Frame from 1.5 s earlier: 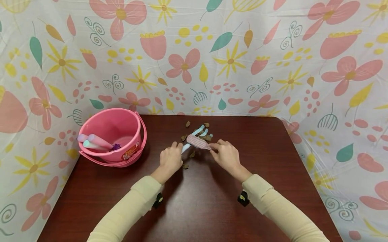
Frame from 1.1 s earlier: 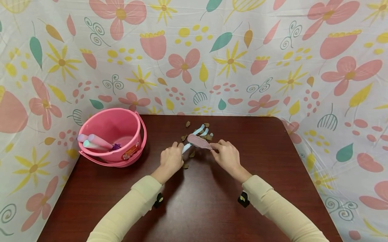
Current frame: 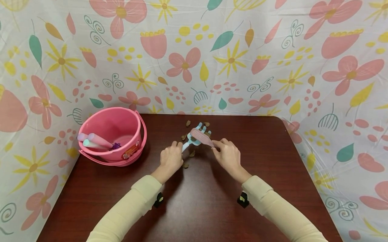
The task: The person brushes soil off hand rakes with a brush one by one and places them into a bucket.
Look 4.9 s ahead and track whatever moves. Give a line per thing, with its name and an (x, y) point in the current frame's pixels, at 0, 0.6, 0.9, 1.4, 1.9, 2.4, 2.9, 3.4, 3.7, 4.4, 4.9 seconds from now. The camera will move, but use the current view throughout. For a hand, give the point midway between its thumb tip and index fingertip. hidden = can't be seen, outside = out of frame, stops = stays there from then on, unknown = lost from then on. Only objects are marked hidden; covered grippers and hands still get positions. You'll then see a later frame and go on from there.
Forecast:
pink brush: (207, 141) (205, 141) (202, 145) (203, 148) (206, 140) (202, 146) (207, 148) (212, 148) (214, 149) (212, 139) (208, 139)
left hand: (187, 153) (185, 152) (184, 153) (183, 152) (185, 153) (184, 153) (182, 152) (179, 151) (178, 150) (182, 152) (183, 153)
right hand: (219, 144) (216, 146) (214, 150) (214, 153) (217, 144) (214, 150) (220, 152) (224, 152) (227, 152) (223, 143) (219, 143)

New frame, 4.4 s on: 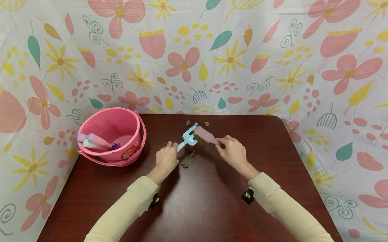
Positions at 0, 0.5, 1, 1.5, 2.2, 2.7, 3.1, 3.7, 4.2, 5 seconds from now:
pink brush: (211, 138) (207, 138) (207, 141) (211, 144) (211, 139) (203, 141) (207, 142) (211, 143) (215, 146) (218, 143)
right hand: (223, 143) (218, 142) (220, 145) (224, 148) (223, 144) (216, 145) (219, 146) (223, 147) (227, 150) (230, 148)

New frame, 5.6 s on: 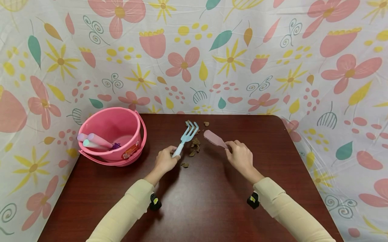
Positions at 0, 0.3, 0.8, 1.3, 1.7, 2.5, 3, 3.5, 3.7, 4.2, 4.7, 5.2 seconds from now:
light blue hand rake: (182, 143) (183, 142) (188, 141) (191, 144) (192, 144) (193, 145) (194, 148) stops
pink brush: (219, 142) (220, 139) (218, 138) (214, 139) (209, 141) (208, 139) (213, 137) (214, 136) (214, 136) (216, 134) stops
left hand: (185, 152) (188, 152) (193, 152) (198, 154) (198, 153) (199, 154) (200, 156) stops
right hand: (233, 146) (232, 143) (231, 143) (225, 144) (220, 145) (219, 143) (224, 141) (225, 140) (226, 140) (227, 138) (230, 137) (230, 138)

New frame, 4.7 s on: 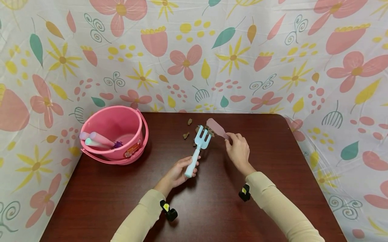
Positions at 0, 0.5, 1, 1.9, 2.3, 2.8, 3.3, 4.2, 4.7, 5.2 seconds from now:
light blue hand rake: (198, 149) (196, 148) (196, 148) (197, 149) (197, 149) (193, 148) (194, 144) (181, 137) (173, 131) (163, 123)
pink brush: (221, 132) (221, 132) (212, 139) (219, 132) (222, 133) (226, 133) (227, 135) (225, 138) stops
left hand: (203, 158) (201, 158) (201, 157) (202, 158) (202, 158) (198, 157) (196, 156) (182, 146) (172, 137) (159, 129)
right hand: (233, 137) (233, 138) (224, 143) (231, 137) (233, 138) (238, 138) (239, 140) stops

